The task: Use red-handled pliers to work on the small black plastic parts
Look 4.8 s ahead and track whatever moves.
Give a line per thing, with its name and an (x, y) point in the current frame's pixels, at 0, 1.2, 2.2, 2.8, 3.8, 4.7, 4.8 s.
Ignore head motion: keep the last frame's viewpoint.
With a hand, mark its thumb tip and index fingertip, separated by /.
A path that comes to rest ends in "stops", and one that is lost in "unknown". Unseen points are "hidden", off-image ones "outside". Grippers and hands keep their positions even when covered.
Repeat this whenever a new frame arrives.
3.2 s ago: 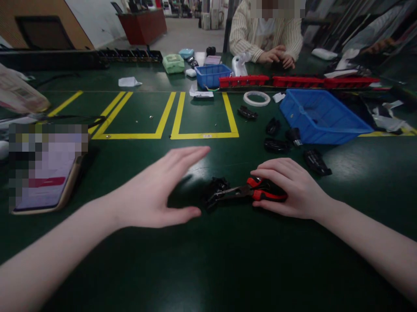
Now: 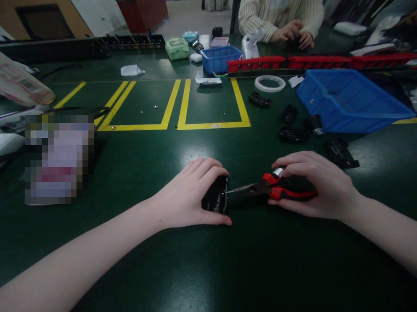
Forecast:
small black plastic part: (218, 194) (212, 204) (217, 198) (215, 196) (216, 194) stops
left hand: (233, 227)/(228, 177) (222, 219)/(241, 184) (225, 216)/(231, 188) (224, 214)/(229, 184) (225, 215)/(228, 181) (220, 210)/(232, 176) (218, 207)/(232, 174)
right hand: (270, 197)/(276, 179) (268, 196)/(263, 175) (267, 195)/(264, 176) (267, 197)/(267, 175) (264, 198)/(263, 176) stops

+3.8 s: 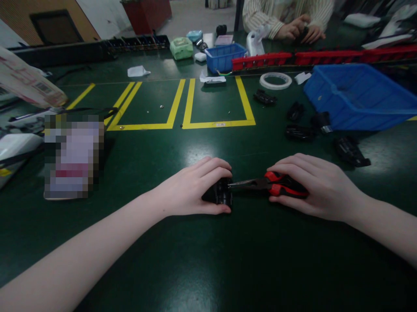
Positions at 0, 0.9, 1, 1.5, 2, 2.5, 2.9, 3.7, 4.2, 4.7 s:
red-handled needle-nose pliers: (270, 185) (270, 183) (270, 183) (270, 183) (272, 185) (274, 188) (283, 192) (287, 194) stops
small black plastic part: (222, 192) (222, 193) (223, 192) (225, 192) (226, 192) (228, 201) (246, 222) (252, 217) (249, 211) (255, 213)
left hand: (231, 212)/(234, 179) (225, 208)/(237, 174) (224, 204)/(237, 172) (227, 204)/(239, 176) (227, 208)/(237, 179) (233, 222)/(236, 186) (251, 232)/(248, 202) (239, 201)/(255, 194) (248, 212)/(252, 194) (242, 209)/(245, 200)
right hand: (270, 196)/(269, 174) (271, 194)/(268, 174) (271, 194)/(268, 174) (271, 194)/(269, 174) (273, 194)/(268, 175) (277, 189)/(268, 175) (286, 184)/(274, 180) (281, 190)/(283, 189) stops

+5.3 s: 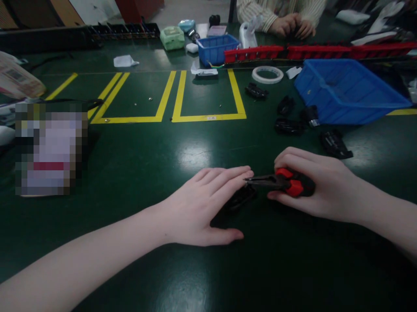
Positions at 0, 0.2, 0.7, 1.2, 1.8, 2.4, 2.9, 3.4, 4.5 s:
red-handled needle-nose pliers: (284, 182) (285, 188) (279, 189) (274, 166) (283, 162) stops
small black plastic part: (241, 198) (243, 200) (230, 208) (233, 199) (229, 194) (244, 181) (228, 177) (228, 171) (238, 191)
tiny metal pin: hidden hidden hidden hidden hidden hidden (228, 210) hidden (252, 188)
left hand: (243, 237)/(254, 179) (236, 231)/(255, 185) (230, 226)/(244, 181) (241, 223)/(242, 173) (239, 215)/(245, 180) (231, 181)/(241, 168) (219, 182)/(239, 158) (230, 187)/(240, 153) (248, 226)/(246, 156)
right hand: (269, 194)/(280, 183) (270, 196)/(280, 185) (271, 193)/(274, 184) (267, 176)/(272, 159) (260, 206)/(249, 194) (254, 191)/(248, 183) (246, 210)/(238, 191) (245, 211)/(237, 213) (265, 189)/(261, 186)

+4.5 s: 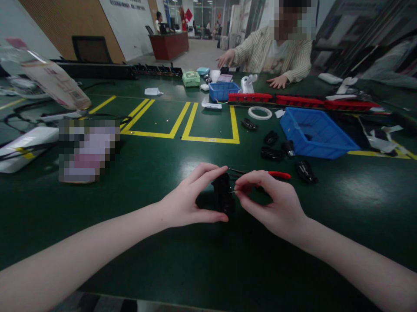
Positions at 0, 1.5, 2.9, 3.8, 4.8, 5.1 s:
red-handled needle-nose pliers: (262, 175) (262, 175) (265, 182) (258, 195) stops
small black plastic part: (222, 192) (221, 199) (214, 190) (213, 198) stops
left hand: (227, 220)/(230, 169) (228, 227)/(235, 176) (222, 208)/(223, 172) (222, 216)/(227, 185) (220, 217)/(224, 189) (220, 218)/(227, 188)
right hand: (240, 192)/(236, 188) (236, 200)/(231, 201) (270, 188)/(269, 167) (260, 202)/(260, 182) (260, 206)/(259, 188) (262, 205)/(257, 186)

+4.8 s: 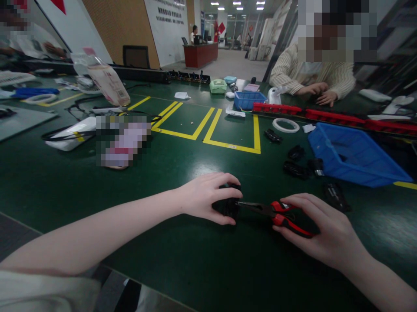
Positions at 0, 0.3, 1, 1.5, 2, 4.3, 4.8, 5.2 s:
small black plastic part: (228, 205) (229, 208) (228, 208) (227, 211) (226, 211) (221, 195) (223, 199) (225, 199)
left hand: (233, 225)/(240, 198) (234, 227)/(245, 197) (230, 227)/(240, 202) (230, 229)/(240, 204) (229, 226)/(241, 205) (224, 207)/(228, 188) (224, 212)/(229, 191) (226, 211)/(227, 194)

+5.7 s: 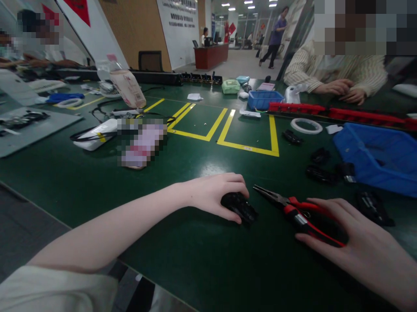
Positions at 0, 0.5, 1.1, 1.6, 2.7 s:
red-handled needle-nose pliers: (292, 209) (294, 205) (299, 211) (302, 222) (299, 224)
left hand: (240, 225)/(248, 201) (237, 218)/(245, 202) (238, 215)/(243, 198) (242, 217)/(248, 202) (244, 217)/(249, 202)
right hand: (299, 233)/(305, 203) (302, 227)/(309, 191) (312, 233)/(317, 198) (317, 250)/(319, 207) (319, 251)/(319, 216)

